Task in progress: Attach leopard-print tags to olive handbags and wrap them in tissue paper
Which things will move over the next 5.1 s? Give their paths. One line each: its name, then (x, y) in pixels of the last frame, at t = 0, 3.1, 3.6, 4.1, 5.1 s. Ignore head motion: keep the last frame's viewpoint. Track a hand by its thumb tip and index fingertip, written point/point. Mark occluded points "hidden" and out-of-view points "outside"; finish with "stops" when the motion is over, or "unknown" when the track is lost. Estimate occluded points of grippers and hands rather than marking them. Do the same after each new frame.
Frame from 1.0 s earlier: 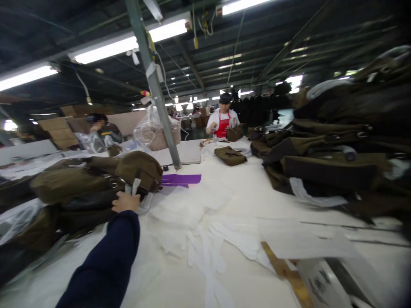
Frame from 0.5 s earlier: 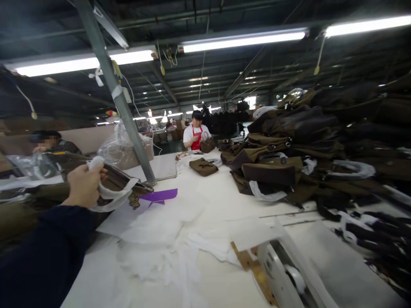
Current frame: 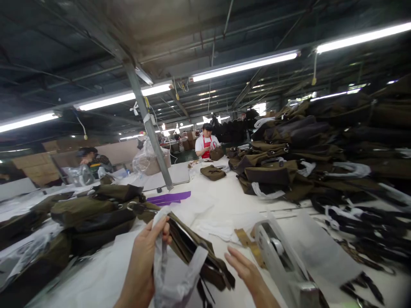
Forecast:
olive handbag: (189, 246) (189, 266) (189, 266) (192, 279) outside
leopard-print tag: hidden hidden (216, 306) (206, 306) outside
left hand: (170, 218)/(169, 221) (222, 297)/(223, 302) (222, 295)/(220, 307) (218, 288)/(213, 307) (235, 307)/outside

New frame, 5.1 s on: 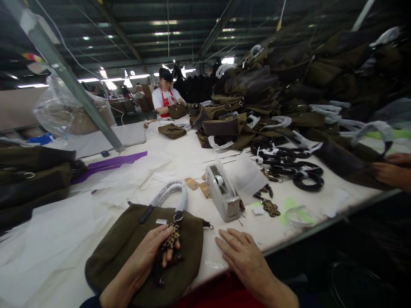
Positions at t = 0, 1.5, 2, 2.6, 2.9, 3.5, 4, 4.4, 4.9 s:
leopard-print tag: (171, 239) (168, 248) (172, 245) (172, 244) (173, 246) (173, 246) (172, 250) (173, 252) (173, 255)
left hand: (177, 227)/(178, 237) (173, 242)/(174, 245) (175, 237)/(178, 245) (175, 236)/(178, 246) (176, 235)/(178, 246) (175, 238)/(177, 244) (175, 240)/(177, 244) (175, 243)/(175, 247) (176, 245)/(176, 248)
right hand: (227, 251)/(217, 241) (195, 202)/(192, 196) (265, 221)/(264, 221) (304, 277)/(312, 289) (272, 246)/(276, 252) (235, 229)/(230, 231) (232, 231)/(229, 231) (205, 248)/(207, 248) (196, 243)/(195, 246)

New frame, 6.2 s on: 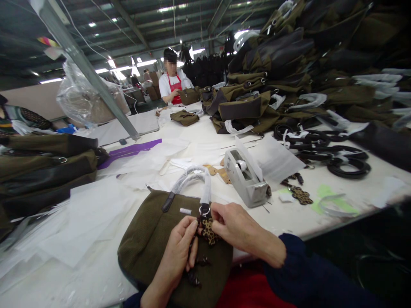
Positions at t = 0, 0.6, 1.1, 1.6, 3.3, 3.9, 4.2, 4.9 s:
leopard-print tag: (208, 231) (210, 227) (219, 219) (219, 226) (223, 213) (229, 227) (233, 231) hidden
left hand: (197, 222)/(201, 231) (197, 216)/(201, 214) (206, 214)/(206, 220) (211, 224)/(216, 225) (201, 190)/(200, 196) (211, 209)/(210, 210) (212, 209)/(214, 210) (214, 210)/(214, 215)
right hand: (217, 222)/(217, 223) (211, 211)/(210, 213) (217, 212)/(210, 208) (214, 206)/(214, 214) (227, 207)/(226, 213) (217, 208)/(221, 211) (217, 209)/(216, 208) (217, 208)/(216, 209)

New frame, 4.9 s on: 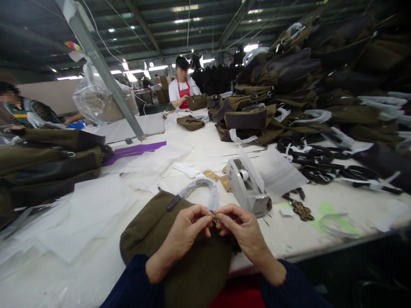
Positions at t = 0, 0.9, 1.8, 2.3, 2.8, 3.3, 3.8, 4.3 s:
leopard-print tag: hidden hidden (225, 231) (223, 238) (210, 239) (204, 240) (200, 241) (198, 245)
left hand: (214, 217)/(214, 222) (214, 218)/(213, 225) (214, 238)/(210, 237) (226, 237)/(218, 235) (203, 226)/(202, 229) (201, 237)/(194, 247) (201, 243)/(195, 250) (196, 241)/(194, 243)
right hand: (218, 216)/(216, 216) (214, 217)/(212, 220) (228, 230)/(228, 227) (224, 228)/(227, 230) (215, 237)/(216, 236) (202, 242)/(202, 237) (202, 245)/(200, 241) (204, 234)/(203, 231)

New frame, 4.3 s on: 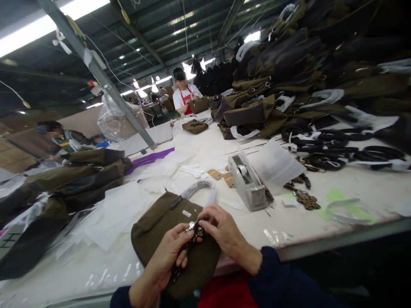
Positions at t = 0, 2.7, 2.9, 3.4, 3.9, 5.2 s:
leopard-print tag: (197, 233) hidden (191, 219) (195, 224) (196, 221) (195, 234)
white tissue paper sheet: hidden (148, 267) (183, 272) (187, 261) (183, 261) (190, 269)
right hand: (202, 224)/(201, 222) (180, 247)/(182, 248) (210, 263)/(210, 263) (216, 220)/(211, 222) (211, 228)/(218, 235) (204, 222)/(201, 221)

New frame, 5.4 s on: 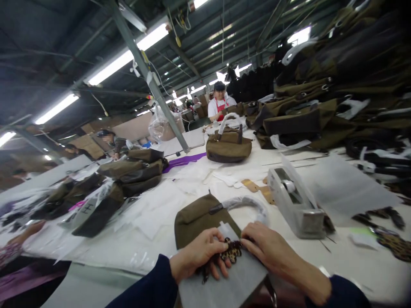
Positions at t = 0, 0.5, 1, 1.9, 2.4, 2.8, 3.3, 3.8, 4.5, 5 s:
leopard-print tag: (231, 251) (221, 255) (225, 258) hidden hidden hidden hidden hidden hidden hidden
white tissue paper sheet: (225, 278) (208, 283) (201, 280) (205, 257) (194, 255) (195, 257) (192, 262) (192, 262) (193, 260) (195, 263)
left hand: (230, 246)/(223, 243) (224, 255)/(221, 252) (221, 257)/(223, 259) (204, 248)/(208, 254) (217, 263)/(226, 261) (218, 264)/(225, 265) (217, 266)/(223, 270) (218, 255)/(220, 263) (220, 253)/(225, 257) (225, 270)/(230, 263)
right hand: (242, 241)/(243, 245) (226, 253)/(221, 253) (240, 298)/(233, 281) (219, 248)/(222, 248) (219, 249)/(223, 248) (217, 243)/(218, 239) (224, 256)/(226, 259) (226, 254)/(226, 256) (234, 278)/(223, 255) (240, 284)/(228, 263)

